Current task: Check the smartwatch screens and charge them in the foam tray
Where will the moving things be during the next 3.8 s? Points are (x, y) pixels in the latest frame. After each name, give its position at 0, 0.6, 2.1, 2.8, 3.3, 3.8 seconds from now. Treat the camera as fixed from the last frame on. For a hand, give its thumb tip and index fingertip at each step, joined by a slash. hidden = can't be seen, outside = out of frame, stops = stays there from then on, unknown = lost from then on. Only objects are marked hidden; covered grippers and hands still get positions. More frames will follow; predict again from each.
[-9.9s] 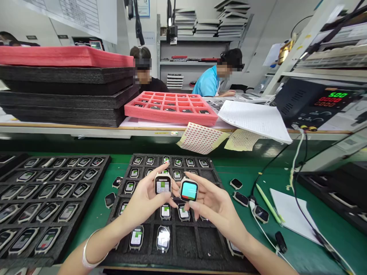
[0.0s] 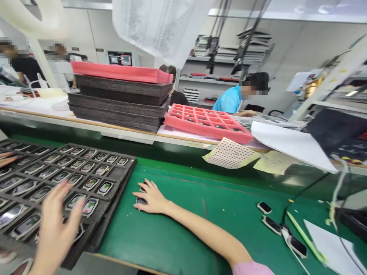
smartwatch with dark screen: (141, 199) (198, 236) stops
right hand: (135, 209)/(134, 194) (209, 215)/(203, 202) (207, 214)/(207, 220) (204, 227)/(202, 232) (200, 222)/(202, 231) (207, 218)/(203, 223)

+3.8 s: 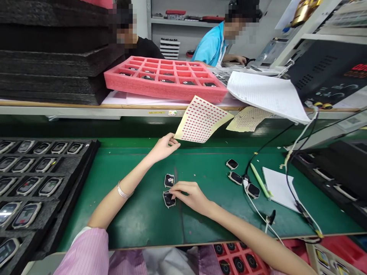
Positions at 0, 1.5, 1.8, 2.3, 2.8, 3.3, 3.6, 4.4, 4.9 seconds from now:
smartwatch with dark screen: (232, 164) (232, 164) (232, 164) (237, 171) (226, 174) (211, 179) (199, 182) stops
smartwatch with dark screen: (235, 178) hidden (240, 182) (222, 186) (205, 190) (187, 193) stops
smartwatch with dark screen: (252, 190) hidden hidden hidden hidden (205, 206) (202, 203) stops
sheet of red stickers: (201, 120) (205, 127) (203, 128) (200, 127) (199, 130) (207, 130) stops
left hand: (180, 145)/(180, 141) (190, 147)/(185, 145) (190, 147)/(184, 142) (194, 144)/(188, 141) (192, 145)/(188, 142) (200, 148)/(197, 144) (202, 148)/(201, 146) (204, 145)/(202, 143) (203, 145)/(200, 143)
right hand: (172, 191)/(169, 195) (227, 169)/(230, 158) (239, 186)/(250, 176) (237, 175)/(244, 168) (209, 181)/(213, 169) (195, 181)/(196, 168) (202, 150)/(199, 147) (198, 158)/(197, 160) (194, 173)/(199, 177)

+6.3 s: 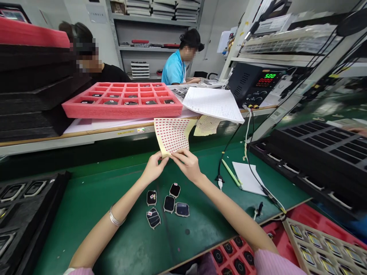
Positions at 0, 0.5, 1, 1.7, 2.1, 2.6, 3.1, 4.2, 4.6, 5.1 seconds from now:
light green pen: (232, 174) (232, 174) (232, 174) (232, 174) (232, 174) (232, 174) (232, 174) (221, 173) (205, 199) (197, 195)
left hand: (171, 157)/(174, 152) (169, 155)/(172, 153) (170, 156)/(171, 153) (172, 155)/(173, 153) (171, 155)/(172, 154) (172, 155)/(173, 154) (164, 155)/(160, 149) (181, 219)/(179, 200) (181, 217)/(177, 205) (181, 218)/(178, 204)
right hand: (173, 156)/(169, 155) (167, 184)/(167, 187) (167, 202)/(168, 200) (175, 157)/(173, 156) (180, 161)/(178, 163) (177, 155)/(175, 156) (181, 204)/(181, 207) (222, 182)/(221, 168) (189, 196)/(184, 200) (177, 202)/(181, 205)

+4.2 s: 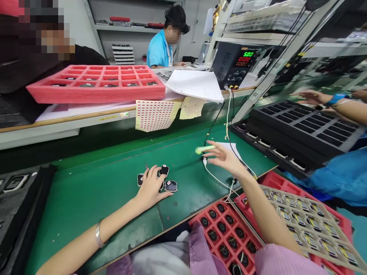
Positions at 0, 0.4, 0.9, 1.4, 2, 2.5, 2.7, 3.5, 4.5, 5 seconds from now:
light green pen: (205, 150) (190, 173) (183, 171) (185, 165) (171, 165) (175, 163) (176, 162) (184, 152) (174, 152) (179, 149)
left hand: (171, 192)/(168, 177) (171, 191)/(167, 182) (171, 191)/(168, 181) (166, 190)/(157, 176) (157, 186)/(155, 180) (158, 186)/(155, 180) (158, 186)/(156, 180) (162, 184)/(156, 175) (169, 169)/(161, 166) (163, 176)/(154, 158)
right hand: (205, 156)/(205, 145) (176, 171)/(173, 176) (167, 178)/(170, 181) (168, 169)/(170, 169) (157, 169)/(162, 174) (159, 166)/(164, 172) (161, 165)/(165, 171) (169, 153)/(170, 156) (162, 157)/(164, 161) (165, 152)/(168, 156)

